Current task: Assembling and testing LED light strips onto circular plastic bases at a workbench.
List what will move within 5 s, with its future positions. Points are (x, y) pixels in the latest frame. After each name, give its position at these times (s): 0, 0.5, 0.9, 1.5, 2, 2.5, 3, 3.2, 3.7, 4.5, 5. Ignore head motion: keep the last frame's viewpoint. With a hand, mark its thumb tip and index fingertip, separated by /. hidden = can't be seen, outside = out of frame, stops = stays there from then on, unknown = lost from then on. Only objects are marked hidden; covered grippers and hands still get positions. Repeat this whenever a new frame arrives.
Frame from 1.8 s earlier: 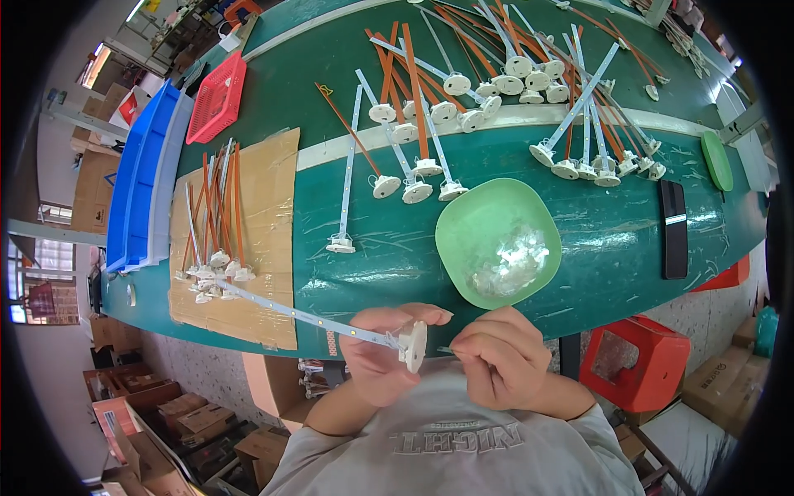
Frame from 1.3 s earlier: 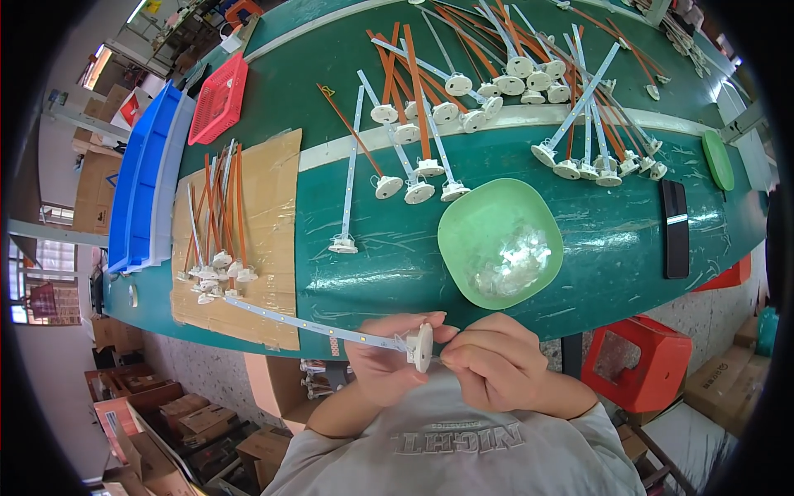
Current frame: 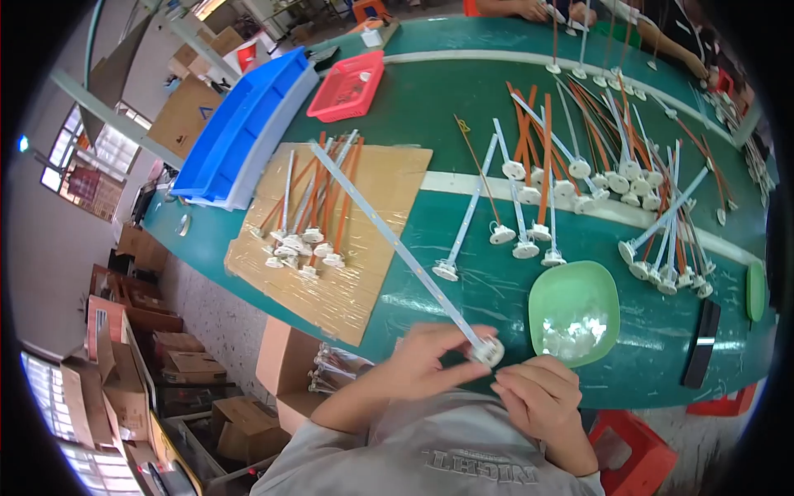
LED strip with round white base: (399, 248) (287, 195) hidden hidden hidden hidden hidden hidden hidden hidden hidden
LED strip with round white base: (471, 208) (471, 208) (471, 208) (458, 209) (459, 212) (499, 178) (493, 206) (496, 214) (450, 217) (439, 247) (436, 246)
left hand: (483, 372)/(495, 334) (266, 243)/(257, 246) (292, 217)/(284, 211) (446, 293)/(451, 273) (502, 334)/(505, 312) (515, 338)/(534, 300) (509, 328)/(531, 296) (511, 330)/(536, 302) (511, 322)/(527, 282) (517, 341)/(530, 297) (516, 343)/(531, 303)
right hand: (498, 383)/(504, 378) (539, 367)/(546, 362) (540, 367)/(545, 365) (529, 382)/(537, 379) (541, 345)/(550, 332) (546, 327)/(546, 319) (533, 324)/(531, 315) (535, 327)/(535, 315) (596, 278)/(595, 270) (602, 312)/(595, 297) (590, 306)/(588, 299)

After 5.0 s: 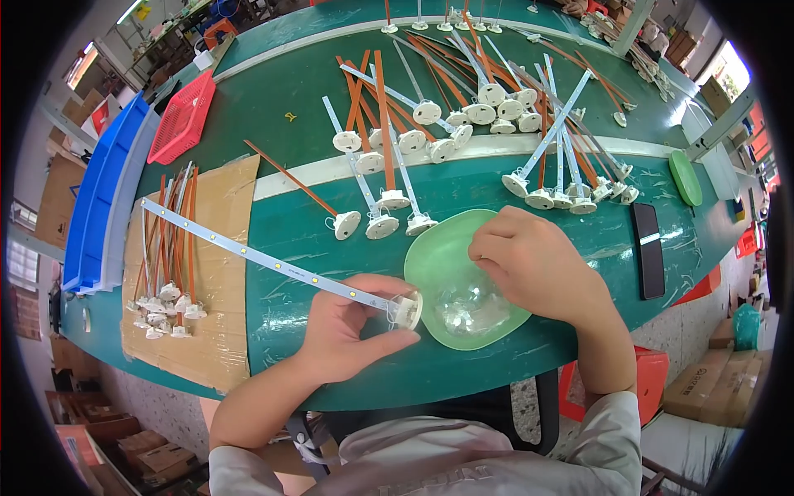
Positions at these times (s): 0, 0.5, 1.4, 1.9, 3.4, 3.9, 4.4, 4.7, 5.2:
LED strip with round white base: (269, 262) (274, 262) (270, 278) (270, 278) (289, 319) (290, 315) (289, 311) (289, 300) (123, 192)
left hand: (411, 341)/(409, 289) (411, 342)/(406, 285) (406, 347)/(395, 287) (409, 356)/(410, 298) (393, 363)/(386, 286) (384, 355)/(383, 282) (388, 352)/(378, 284) (395, 349)/(388, 290) (217, 304)/(210, 284)
right hand: (491, 263)/(485, 256) (465, 275)/(456, 264) (449, 277)/(439, 265) (441, 303)/(467, 280) (423, 320)/(423, 318) (420, 326)/(420, 323) (415, 326)/(411, 318) (419, 329)/(413, 322) (428, 320)/(433, 317)

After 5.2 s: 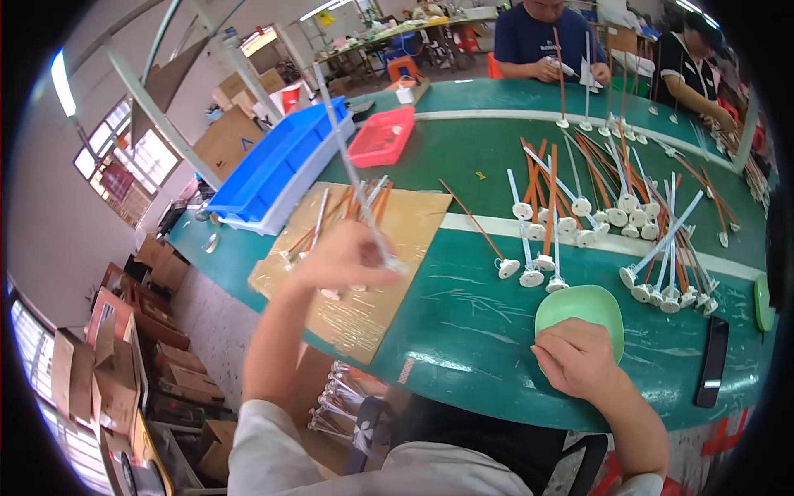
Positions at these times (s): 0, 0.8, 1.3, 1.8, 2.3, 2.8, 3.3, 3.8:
LED strip with round white base: (476, 224) (476, 224) (468, 206) (486, 234) (539, 237) (499, 239) (501, 242) (496, 234)
left hand: (390, 282)/(389, 266) (337, 249)/(335, 229) (506, 273)/(507, 252) (526, 346)/(549, 298) (518, 353)/(529, 307) (525, 355)/(537, 324) (525, 348)/(534, 322) (523, 364)/(535, 326)
right hand: (538, 348)/(544, 345) (529, 365)/(531, 362) (533, 357)/(535, 353) (528, 354)/(520, 344) (535, 345)/(547, 329) (541, 342)/(547, 328) (542, 344)/(544, 331) (543, 348)/(546, 335)

